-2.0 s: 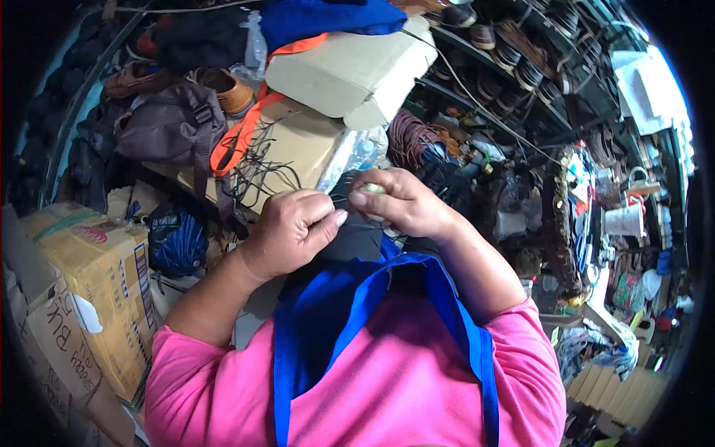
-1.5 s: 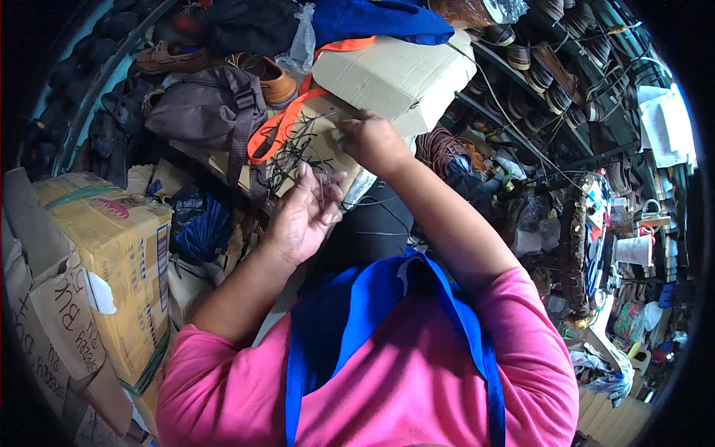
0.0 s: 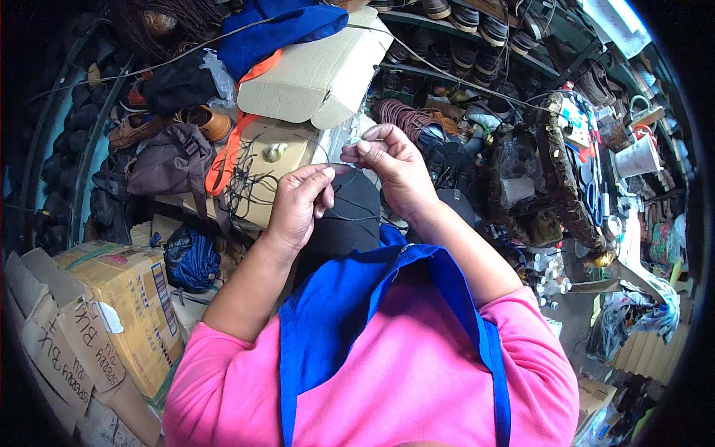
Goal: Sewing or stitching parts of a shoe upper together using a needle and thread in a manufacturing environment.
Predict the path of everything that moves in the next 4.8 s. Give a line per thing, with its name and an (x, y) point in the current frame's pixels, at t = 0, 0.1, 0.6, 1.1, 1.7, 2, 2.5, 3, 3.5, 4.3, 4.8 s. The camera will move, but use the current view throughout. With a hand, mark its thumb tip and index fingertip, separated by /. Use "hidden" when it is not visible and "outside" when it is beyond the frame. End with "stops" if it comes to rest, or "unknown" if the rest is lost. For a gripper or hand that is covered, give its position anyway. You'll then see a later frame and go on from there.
left hand: (329, 170)/(341, 173) (327, 170)/(344, 170) (328, 172)/(344, 173) (328, 172)/(344, 174) (332, 172)/(344, 174) (337, 176)/(345, 180) (311, 170)/(329, 159) (330, 180)/(331, 175) (334, 178)/(335, 172) (353, 192)/(352, 185) (359, 176)/(362, 162)
right hand: (363, 146)/(364, 137) (361, 147)/(362, 140) (354, 155)/(355, 146) (352, 155)/(354, 148) (355, 170)/(359, 167) (351, 179)/(356, 176) (360, 168)/(362, 162) (351, 180)/(350, 172) (366, 171)/(374, 168) (348, 183)/(348, 170) (378, 152)/(378, 156)

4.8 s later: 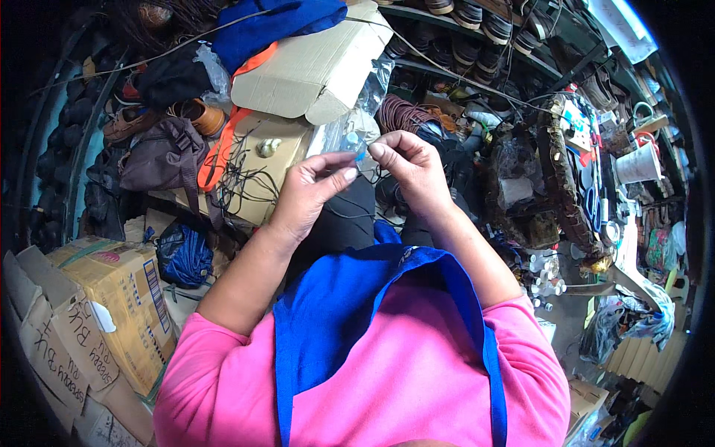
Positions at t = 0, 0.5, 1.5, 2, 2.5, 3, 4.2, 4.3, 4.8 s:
left hand: (353, 175)/(357, 160) (347, 150)/(350, 142) (343, 144)/(345, 135) (331, 132)/(329, 137) (344, 162)/(353, 150) (343, 158)/(340, 155) (353, 154)/(359, 146) (369, 172)/(377, 156) (360, 164)/(364, 154)
right hand: (374, 150)/(373, 154) (369, 160)/(371, 160) (364, 157)/(362, 155) (366, 161)/(364, 161) (364, 164)/(364, 164) (362, 163)/(366, 161) (378, 150)/(374, 147) stops

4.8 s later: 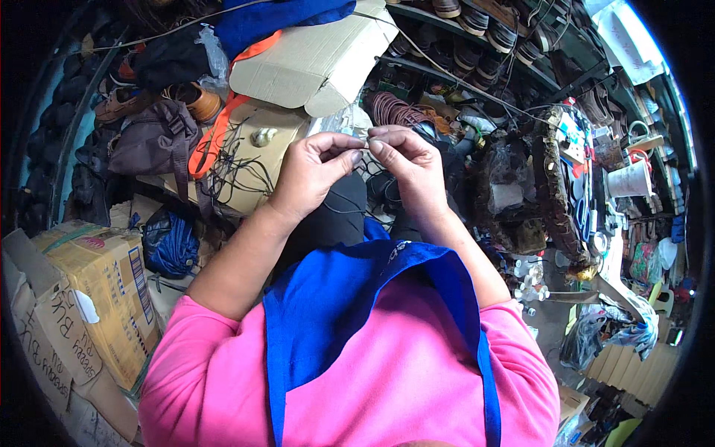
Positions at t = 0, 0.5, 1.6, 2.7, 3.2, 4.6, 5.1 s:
black thread with needle: (341, 198) (340, 196) (346, 197) (345, 196) (344, 196) (346, 198) (407, 191)
left hand: (359, 159)/(364, 150) (350, 157)/(352, 149) (350, 159)/(355, 150) (347, 161)/(352, 150) (346, 162)/(351, 150) (359, 152)/(363, 135) (406, 156)/(406, 154)
right hand: (375, 147)/(374, 144) (365, 152)/(364, 153) (365, 157)/(369, 156) (363, 158)/(365, 156) (361, 157)/(364, 156) (383, 151)/(384, 147) (417, 168)/(418, 163)

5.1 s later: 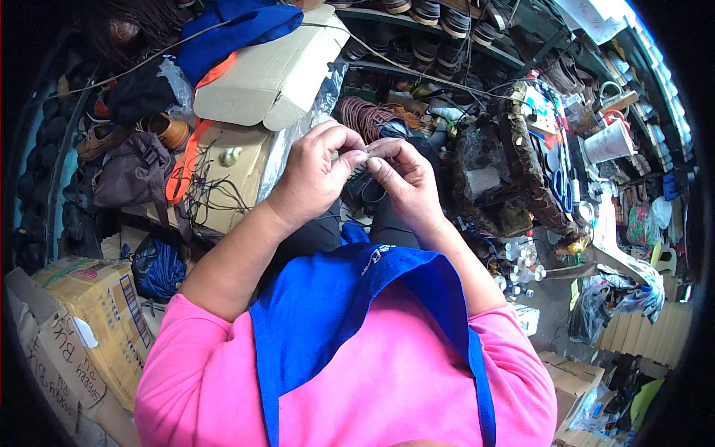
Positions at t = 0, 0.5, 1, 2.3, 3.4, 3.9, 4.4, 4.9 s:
black thread with needle: (363, 188) (384, 186) (388, 192) (386, 189) stops
left hand: (357, 154)/(357, 152) (374, 154)/(384, 140) (383, 156)/(382, 152) (389, 155)/(393, 152) (378, 166)/(382, 153) stops
right hand: (371, 164)/(372, 159) (391, 160)/(389, 157) (392, 159)/(396, 159) (405, 153)/(399, 150) (394, 160)/(399, 160) stops

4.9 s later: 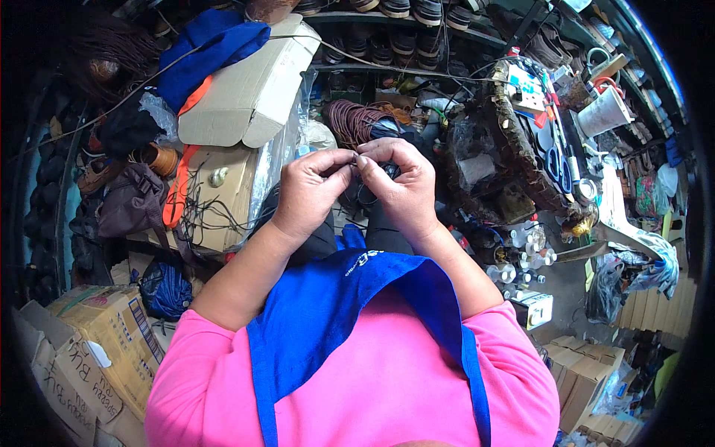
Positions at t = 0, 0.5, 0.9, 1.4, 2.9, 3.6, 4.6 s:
black thread with needle: (360, 191) (359, 191) (356, 188) (338, 190) (246, 222) (327, 192) (340, 192)
left hand: (352, 169)/(354, 157) (352, 170)/(353, 157) (349, 173)/(351, 160) (324, 170)/(323, 149) (322, 175)/(323, 176) (314, 177)/(321, 166) (311, 176)/(318, 164)
right hand: (363, 163)/(368, 160) (364, 161)/(367, 160) (376, 150)/(369, 147) (352, 165)/(352, 166) unknown

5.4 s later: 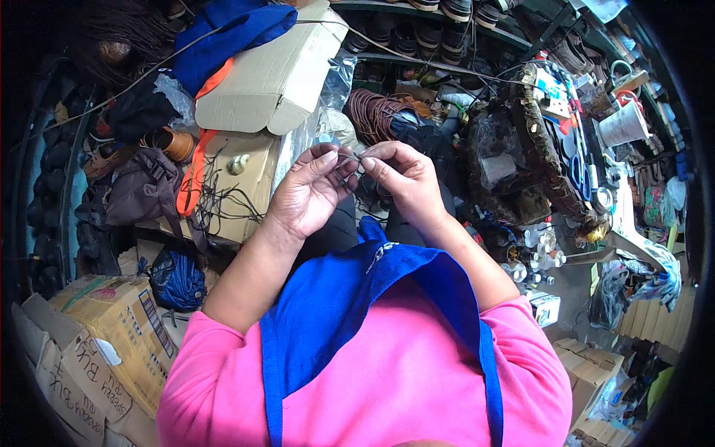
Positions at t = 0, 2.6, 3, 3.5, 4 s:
black thread with needle: (355, 184) (345, 201) (344, 201) (344, 203) (349, 184)
left hand: (325, 157)/(331, 146) (343, 173)/(344, 159) stops
right hand: (367, 165)/(368, 162) (357, 168)/(364, 164) (358, 166)/(364, 164) (358, 164)/(364, 162) (365, 148)/(365, 146)

